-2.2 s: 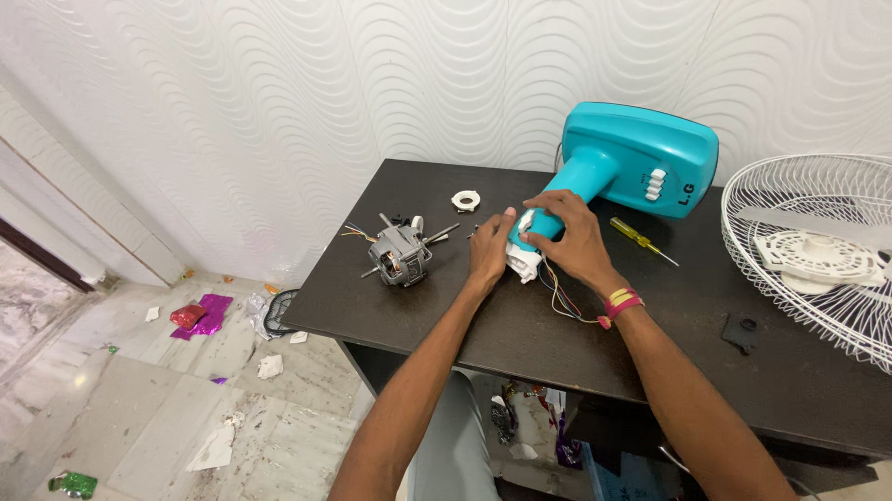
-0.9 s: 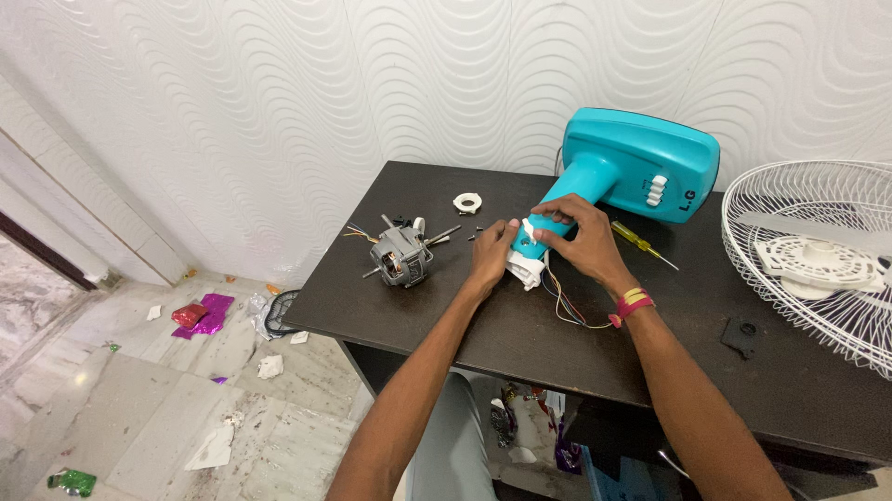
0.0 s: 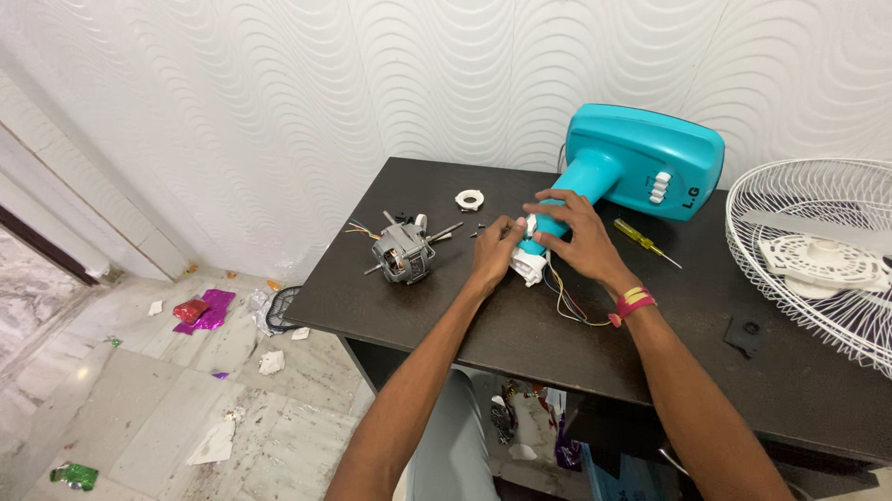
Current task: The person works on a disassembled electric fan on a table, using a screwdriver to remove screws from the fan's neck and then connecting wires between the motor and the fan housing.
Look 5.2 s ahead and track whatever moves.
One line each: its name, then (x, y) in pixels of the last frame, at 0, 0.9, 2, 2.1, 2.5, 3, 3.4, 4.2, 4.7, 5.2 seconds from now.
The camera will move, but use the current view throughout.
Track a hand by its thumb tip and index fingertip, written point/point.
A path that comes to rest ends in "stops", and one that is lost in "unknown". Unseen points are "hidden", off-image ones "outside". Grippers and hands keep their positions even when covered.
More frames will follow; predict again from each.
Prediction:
right hand: (531, 238)/(528, 210) (531, 241)/(547, 229) (550, 228)/(552, 233) (546, 229)/(553, 243) (528, 238)/(528, 201) (543, 219)/(551, 224) (538, 226)/(541, 212) (541, 219)/(545, 229) (539, 241)/(547, 249) (529, 240)/(542, 223)

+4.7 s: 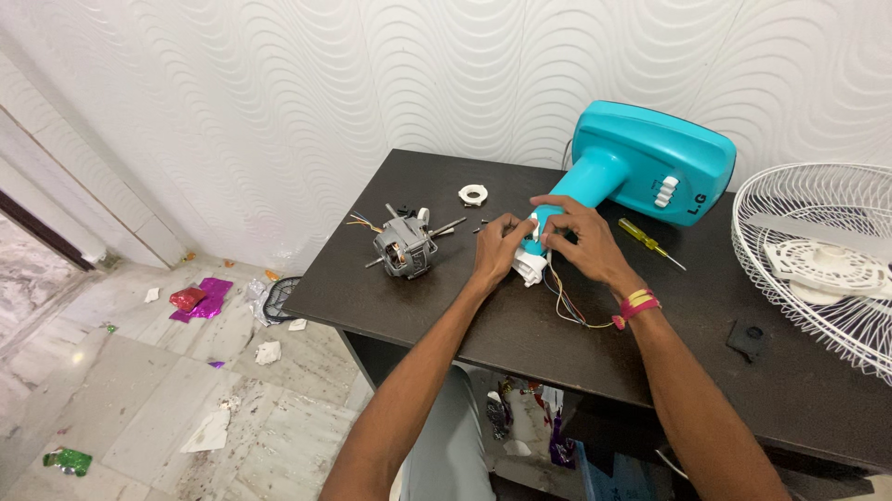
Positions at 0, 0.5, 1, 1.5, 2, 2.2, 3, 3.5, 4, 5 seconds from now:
right hand: (545, 239)/(552, 247) (535, 238)/(548, 221) (537, 237)/(534, 214) (533, 251)/(557, 238) (556, 231)/(551, 226) (555, 234)/(549, 234) (541, 238)/(549, 225) (538, 235)/(543, 221) (538, 237)/(560, 242) (528, 239)/(533, 215)

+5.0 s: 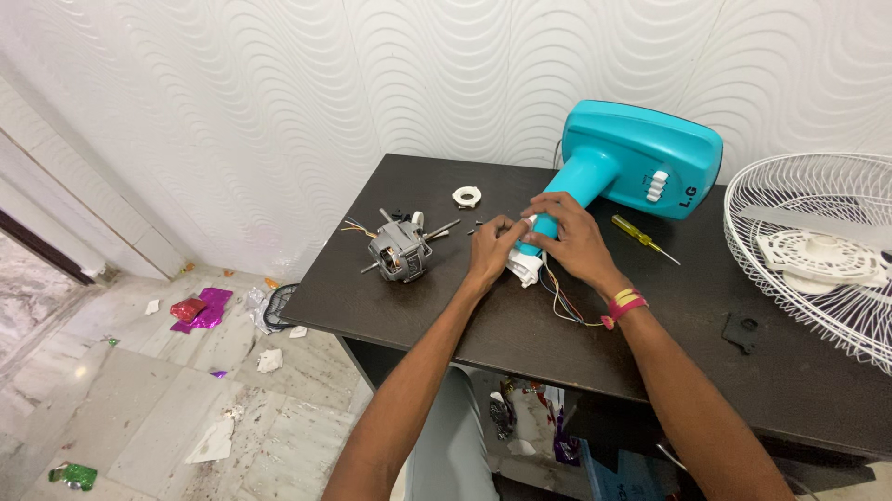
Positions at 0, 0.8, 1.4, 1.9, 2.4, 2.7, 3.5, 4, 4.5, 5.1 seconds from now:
white wing knob: (530, 223) (533, 223) (527, 224) (531, 227) (525, 222) (524, 223) (529, 225) (546, 214) stops
left hand: (526, 224)/(519, 236) (524, 221)/(521, 232) (525, 225)/(521, 235) (525, 225)/(519, 237) (519, 223)/(517, 235) (518, 222)/(517, 234) (522, 222)/(518, 235) (505, 208)/(515, 232) (514, 216)/(504, 213) (530, 229)/(503, 192)
right hand: (520, 239)/(524, 215) (537, 226)/(539, 222) (529, 237)/(525, 209) (524, 243)/(548, 235) (536, 225)/(540, 231) (522, 242)/(523, 210) (528, 247)/(540, 231) (540, 224)/(549, 213) (573, 209)/(575, 207) (571, 207)/(575, 195)

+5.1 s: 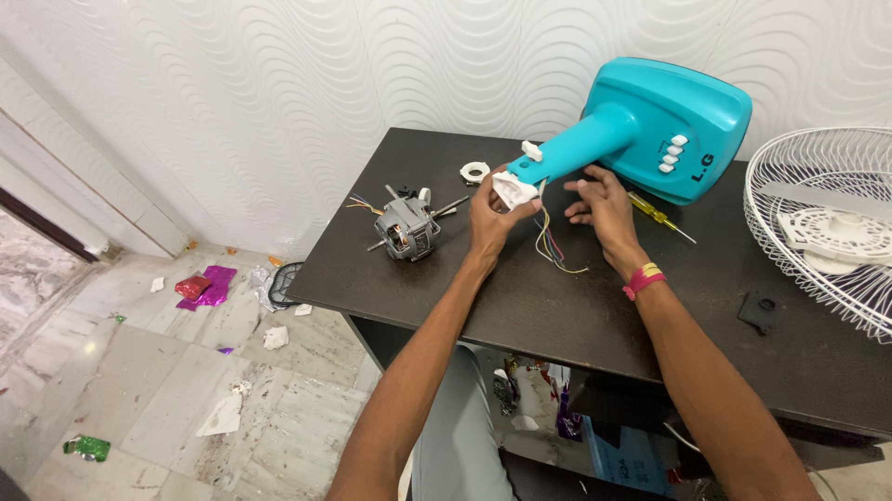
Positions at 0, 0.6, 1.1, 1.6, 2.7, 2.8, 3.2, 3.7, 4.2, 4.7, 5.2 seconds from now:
grey metal fan motor: (408, 228) (408, 228) (408, 228) (408, 228) (408, 228) (408, 228) (400, 226) (421, 240) (484, 260) (489, 245) (479, 246)
left hand: (538, 206)/(511, 167) (561, 234)/(552, 173) (566, 251)/(561, 171) (565, 247)/(558, 178) (499, 209)/(502, 197) (477, 202)/(475, 187) (426, 212)/(362, 214) (444, 250)/(414, 215) (476, 286)/(495, 242) (506, 275)/(495, 221) (496, 277)/(508, 247)
right hand: (582, 183)/(586, 171) (626, 152)/(607, 161) (634, 154)/(611, 151) (622, 159)/(625, 148) (608, 175)/(618, 172) (609, 176)/(618, 174) (608, 177)/(611, 177) (595, 185)/(595, 200) (584, 180)/(587, 196) (580, 180)/(581, 198) (580, 185)/(583, 198)

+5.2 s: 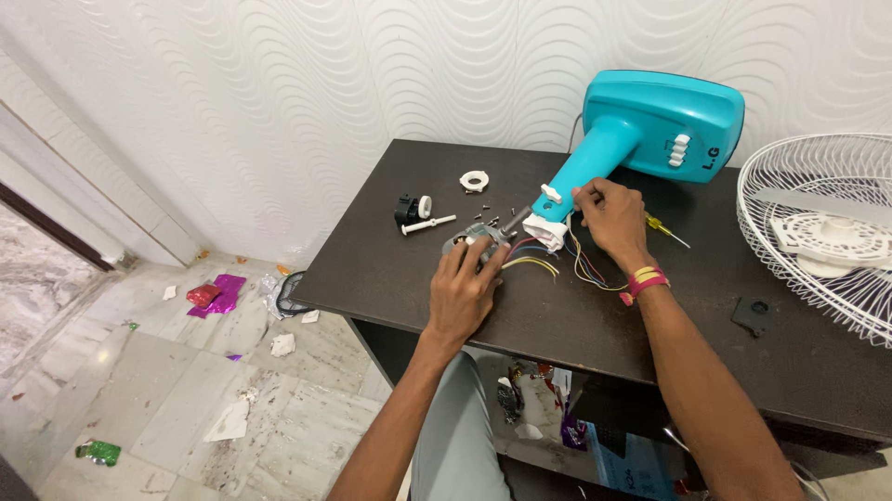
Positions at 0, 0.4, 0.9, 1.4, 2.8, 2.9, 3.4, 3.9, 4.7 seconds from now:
grey metal fan motor: (477, 250) (468, 249) (455, 243) (452, 240) (488, 266) (488, 266) (502, 265) (493, 274) (490, 273)
bundle of coloured fan wires: (585, 266) (585, 266) (585, 266) (585, 266) (585, 266) (585, 266) (585, 266) (585, 266) (572, 248)
left hand: (494, 281)/(504, 252) (478, 269)/(502, 251) (457, 238)/(453, 230) (436, 217)/(446, 214) (521, 229)/(519, 242) (518, 230)/(520, 237) (547, 223)/(545, 232) (539, 249)/(541, 248) (540, 229)/(542, 226)
right hand: (575, 191)/(579, 203) (582, 215)/(564, 184) (582, 219)/(565, 187) (581, 219)/(565, 185) (579, 205)/(576, 186) (580, 206)/(576, 186) (593, 209)/(575, 185) (596, 202)/(575, 181) (579, 237)/(566, 255)

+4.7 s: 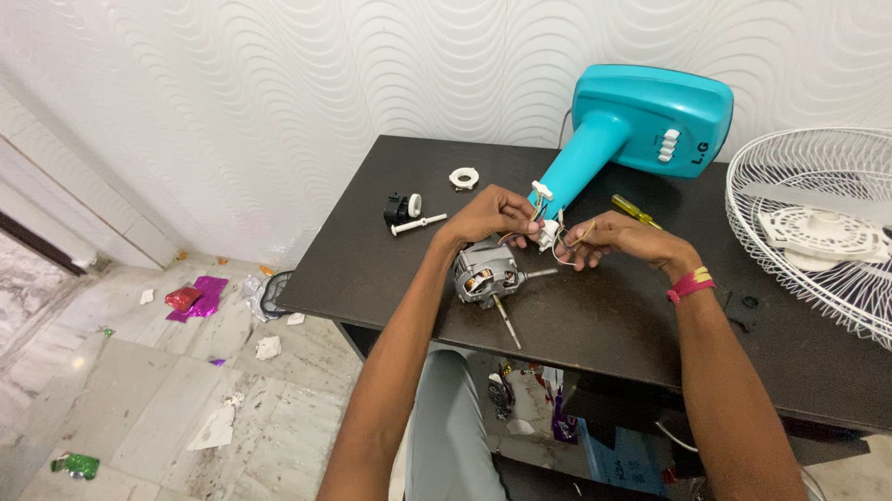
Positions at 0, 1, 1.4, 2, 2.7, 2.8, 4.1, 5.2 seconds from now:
bundle of coloured fan wires: (569, 246) (578, 266) (576, 267) (576, 253) (573, 250) (574, 249) (572, 258) (567, 261)
left hand: (535, 226)/(537, 224) (544, 225)/(537, 228) (541, 228)/(541, 224) (533, 215)/(539, 209) (553, 250)/(546, 236) (553, 241)/(546, 232) (557, 220)/(557, 223) (554, 210)/(556, 219)
right hand: (575, 234)/(562, 253) (582, 271)/(568, 247) (580, 286)/(568, 264) (575, 214)/(566, 219) (565, 227)/(563, 221) (566, 223)/(563, 218) (566, 216)/(565, 214) (556, 218)/(565, 197)

